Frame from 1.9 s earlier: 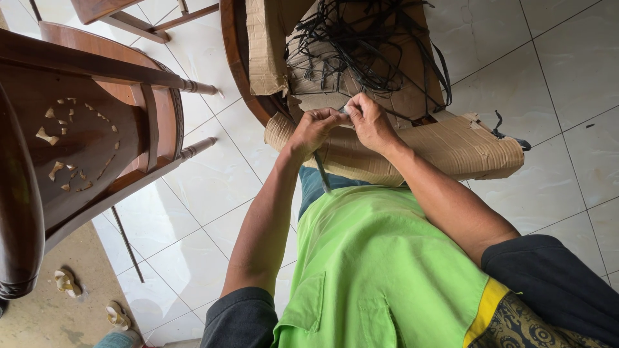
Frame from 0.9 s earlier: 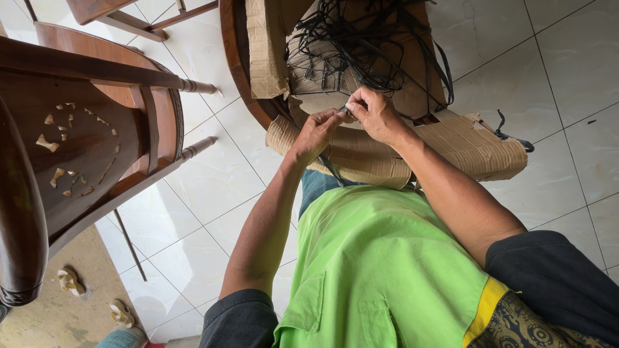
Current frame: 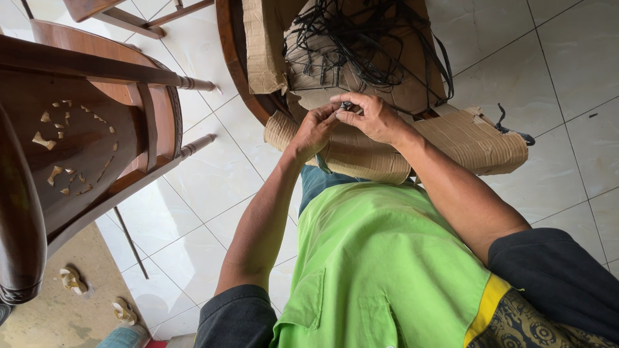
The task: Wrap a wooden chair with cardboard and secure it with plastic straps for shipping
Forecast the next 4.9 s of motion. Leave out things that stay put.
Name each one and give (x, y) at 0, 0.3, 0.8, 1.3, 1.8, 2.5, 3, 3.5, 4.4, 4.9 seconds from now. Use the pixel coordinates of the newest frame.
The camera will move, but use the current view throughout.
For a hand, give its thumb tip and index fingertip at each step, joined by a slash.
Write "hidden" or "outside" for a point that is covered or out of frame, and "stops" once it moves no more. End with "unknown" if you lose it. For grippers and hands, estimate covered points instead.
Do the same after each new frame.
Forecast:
black plastic strap: (323, 164) (324, 165) (344, 107) (322, 159) (380, 164) (378, 173) (397, 173) (390, 169) (304, 191) (320, 140)
left hand: (351, 108)/(356, 115) (348, 114)/(355, 120) (341, 113)/(348, 120) (311, 100)/(321, 102) (342, 150)/(334, 152) (323, 151)/(314, 137) (298, 165)/(305, 162) (297, 159)/(305, 157) (304, 188)/(310, 184) (322, 150)/(327, 152)
right hand: (336, 112)/(334, 97) (342, 107)/(343, 112) (356, 88)/(355, 93) (323, 148)/(320, 144) (358, 111)/(356, 113) (329, 119)/(336, 126) (337, 125)/(342, 128) (337, 126)/(342, 131) (330, 135)/(324, 135) (332, 143)/(330, 144)

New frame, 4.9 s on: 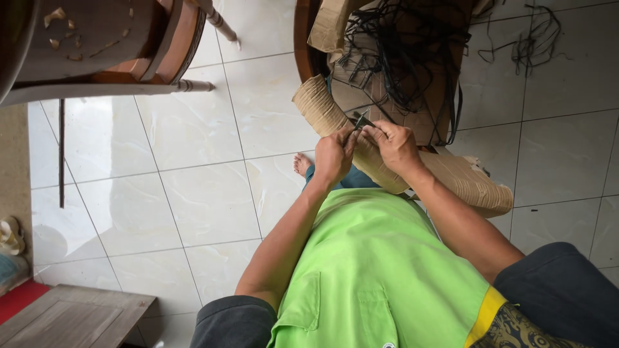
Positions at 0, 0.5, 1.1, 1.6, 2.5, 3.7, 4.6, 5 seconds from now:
black plastic strap: (358, 124) (357, 122) (346, 126) (349, 141) (344, 142) (346, 141) (348, 138) (340, 132)
left hand: (357, 133)/(358, 137) (356, 131)/(359, 128) (350, 138)/(349, 133) (357, 151)/(347, 143) (331, 154)/(330, 156) (335, 148)/(338, 147) (352, 142)/(351, 139) (347, 138)/(346, 141)
right hand: (368, 130)/(364, 132) (360, 138)/(359, 138) (355, 129)/(357, 127) (353, 141)/(357, 143) (359, 135)/(367, 136) (361, 143)/(366, 150) (347, 140)/(355, 145) (349, 130)/(347, 130)

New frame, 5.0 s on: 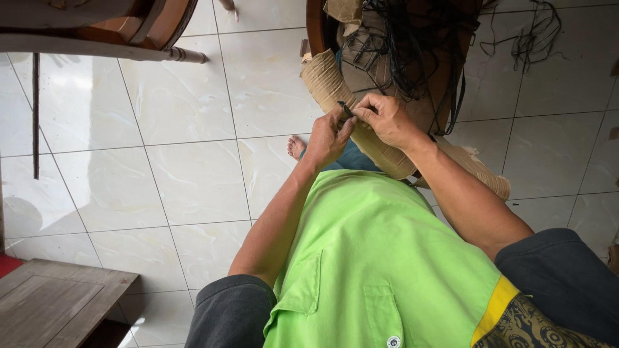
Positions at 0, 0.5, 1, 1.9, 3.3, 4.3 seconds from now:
left hand: (354, 117)/(352, 120) (346, 116)/(340, 107) (351, 125)/(346, 100) (357, 127)/(350, 120) (346, 126)/(346, 125) (337, 136)/(331, 129)
right hand: (355, 109)/(353, 110) (353, 116)/(352, 112) (355, 118)/(348, 112) (356, 118)/(354, 119) (357, 116)/(356, 115) (370, 105)/(367, 100)

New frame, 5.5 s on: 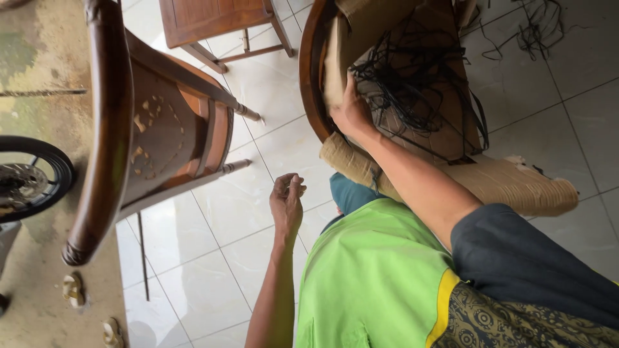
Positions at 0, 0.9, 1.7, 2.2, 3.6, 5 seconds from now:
small folded cardboard piece: (336, 66) (328, 68) (317, 41) (314, 55) (322, 61) (316, 76)
left hand: (297, 177)/(298, 177) outside/(335, 16) outside (312, 22)/(295, 30) (328, 61)/(319, 60) (327, 56)/(306, 40)
right hand: (333, 109)/(348, 78) (341, 116)/(336, 99) (302, 55)/(317, 48) (288, 70)/(315, 51) (320, 56)/(320, 62) (330, 57)/(327, 79)

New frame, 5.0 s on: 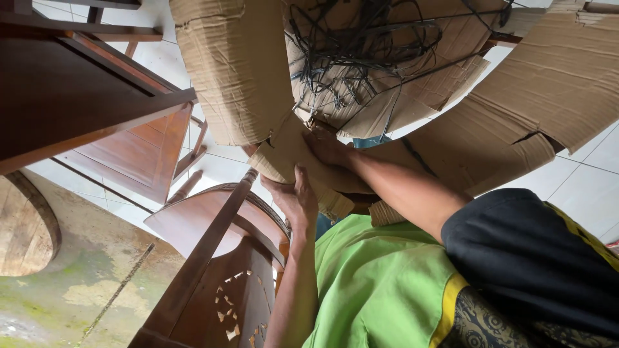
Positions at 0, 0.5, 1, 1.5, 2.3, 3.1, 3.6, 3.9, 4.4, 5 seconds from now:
black plastic strap: hidden hidden hidden hidden (363, 13) outside (515, 36) (463, 100) (430, 113) (354, 87)
left hand: (301, 160)/(267, 161) (295, 160)/(260, 167) (293, 155)/(243, 163) (291, 157)/(255, 161) (290, 157)/(265, 162) (290, 164)/(265, 164) (287, 163)/(268, 166) (289, 158)/(262, 160) stops
right hand: (292, 127)/(303, 128) (301, 117)/(306, 134) (300, 118)/(306, 127) (296, 111)/(301, 123) (340, 33)/(329, 15) outside outside (478, 55)/(450, 55) (432, 84)/(413, 81) (343, 114)/(343, 108)

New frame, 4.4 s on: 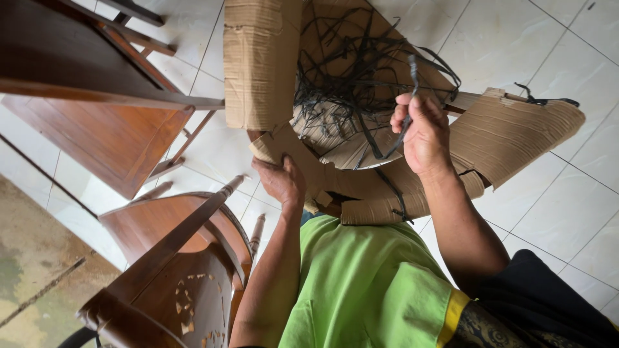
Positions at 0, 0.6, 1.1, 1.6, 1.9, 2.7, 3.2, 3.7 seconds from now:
black plastic strap: (406, 121) (345, 112) (356, 128) (352, 139) (292, 151) (300, 167) (287, 168) (280, 179)
small folded cardboard piece: (290, 159) (288, 161) (277, 160) (292, 174) (292, 174) (292, 174) (286, 172) (283, 181)
left hand: (286, 157)/(259, 153) (286, 157)/(262, 154) (273, 156)/(255, 149) (287, 138)/(288, 139) (263, 149)/(272, 150) (295, 171)/(294, 171) (286, 167)/(288, 160) (283, 175)/(280, 163)
right hand: (409, 99)/(397, 98) (333, 132)/(333, 128) (303, 146)/(305, 149) (309, 143)/(310, 145) (319, 143)/(321, 145) (297, 149)/(296, 144) (298, 171)/(291, 169) (284, 177)/(277, 177)

